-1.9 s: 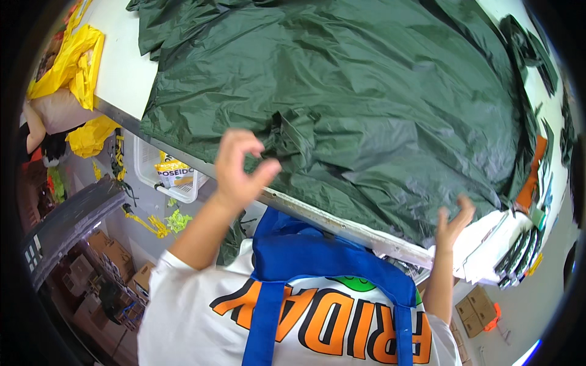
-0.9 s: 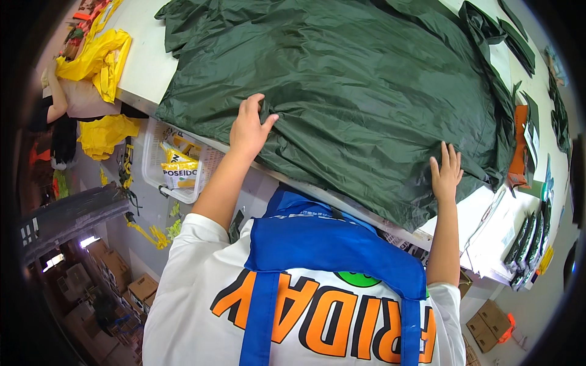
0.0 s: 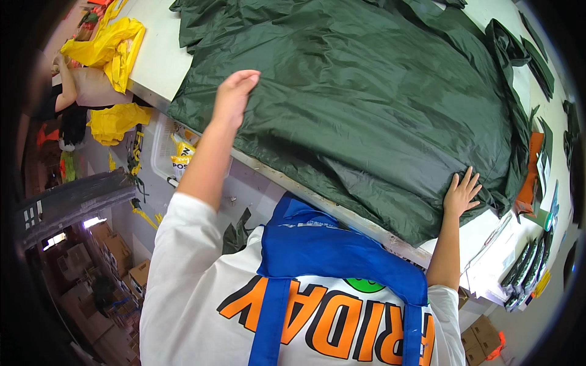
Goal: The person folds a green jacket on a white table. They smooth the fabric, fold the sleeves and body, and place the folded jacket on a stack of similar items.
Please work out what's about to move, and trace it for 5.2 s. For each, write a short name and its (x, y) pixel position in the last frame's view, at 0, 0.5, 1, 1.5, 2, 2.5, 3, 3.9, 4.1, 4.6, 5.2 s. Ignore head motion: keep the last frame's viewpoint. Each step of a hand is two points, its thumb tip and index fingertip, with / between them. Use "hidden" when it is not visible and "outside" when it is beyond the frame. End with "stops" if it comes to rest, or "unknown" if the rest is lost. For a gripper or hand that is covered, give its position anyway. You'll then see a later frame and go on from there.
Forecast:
dark green jacket: (353, 110) (344, 111) (345, 111) (348, 119) (337, 123) (352, 91) (335, 85) (328, 112) (325, 109) (323, 111) (346, 107)
left hand: (258, 79)/(260, 73) (277, 132)/(269, 99) (214, 112)/(197, 111) (194, 115)/(190, 115) (173, 129)/(169, 122) (237, 29)/(216, 22) (196, 79)/(183, 85) (188, 97)/(180, 84) (279, 103)/(285, 79) (321, 71)/(327, 50) (363, 64)/(369, 46)

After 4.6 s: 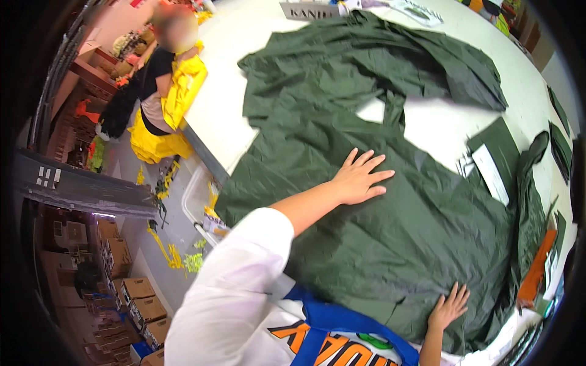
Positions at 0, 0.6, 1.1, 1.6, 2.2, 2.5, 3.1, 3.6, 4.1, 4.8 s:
dark green jacket: (371, 224) (391, 223) (437, 248) (449, 242) (440, 260) (418, 253) (405, 253) (391, 255) (401, 249) (388, 226)
left hand: (380, 190)/(389, 169) (416, 187)/(424, 167) (445, 218)/(454, 206) (494, 246)/(507, 229) (462, 265)/(471, 253) (390, 163)/(385, 155) (391, 244)/(394, 237) (405, 245)/(415, 226) (349, 161)/(356, 163) (362, 140)/(358, 127)
right hand: (444, 298)/(459, 285) (441, 297)/(457, 287) (514, 264)/(523, 252) (549, 190)/(545, 185) (481, 286)/(506, 264) (502, 308)/(513, 298) (464, 252)/(461, 239) (434, 260)/(446, 251) (464, 240)/(476, 223) (493, 213)/(497, 214)

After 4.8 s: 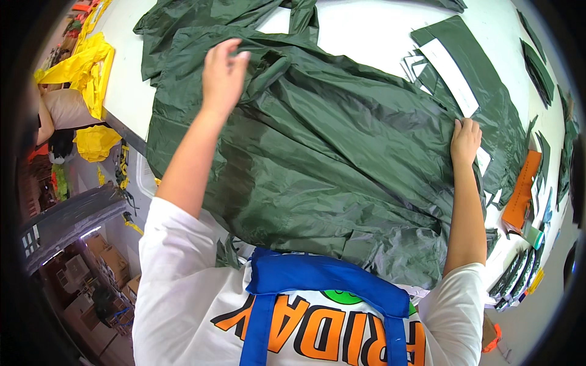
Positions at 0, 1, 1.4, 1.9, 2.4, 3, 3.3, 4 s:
dark green jacket: (316, 151) (309, 156) (314, 163) (315, 168) (306, 156) (327, 153) (314, 177) (353, 221)
left hand: (251, 60)/(242, 47) (243, 55)/(232, 50) (255, 164)/(252, 155) (257, 165)/(250, 156) (252, 120)/(246, 108) (276, 62)/(280, 41) (225, 74)/(227, 63) (254, 205)/(245, 175)
right hand: (457, 119)/(463, 120) (459, 117)/(466, 116) (405, 216)/(411, 201) (419, 218)/(426, 211) (437, 193)/(445, 187) (475, 132)/(471, 114) (502, 200)/(509, 186) (474, 250)/(481, 240)

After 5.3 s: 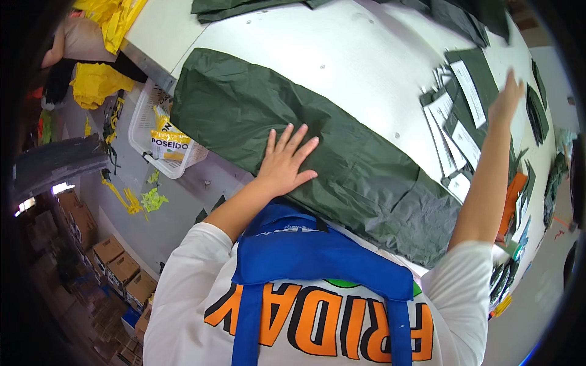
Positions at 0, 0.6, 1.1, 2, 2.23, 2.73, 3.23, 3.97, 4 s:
dark green jacket: (316, 146) (306, 150) (338, 114) (342, 119) (354, 132) (455, 211) (441, 221) (418, 203) (417, 202)
left hand: (317, 174)/(318, 140) (198, 130)/(200, 126) (212, 70)/(198, 74) (231, 91)/(236, 83) (219, 69)/(228, 52) (449, 277)/(470, 267) (350, 202)/(382, 168) (305, 155)/(342, 134) (299, 151)/(337, 130)
right hand: (505, 79)/(510, 77) (443, 177)/(440, 183) (440, 156)/(451, 151) (353, 196)/(384, 166) (338, 194)/(387, 175) (332, 173)/(340, 160) (389, 245)/(393, 229) (458, 249)/(452, 246) (458, 250)/(453, 246)

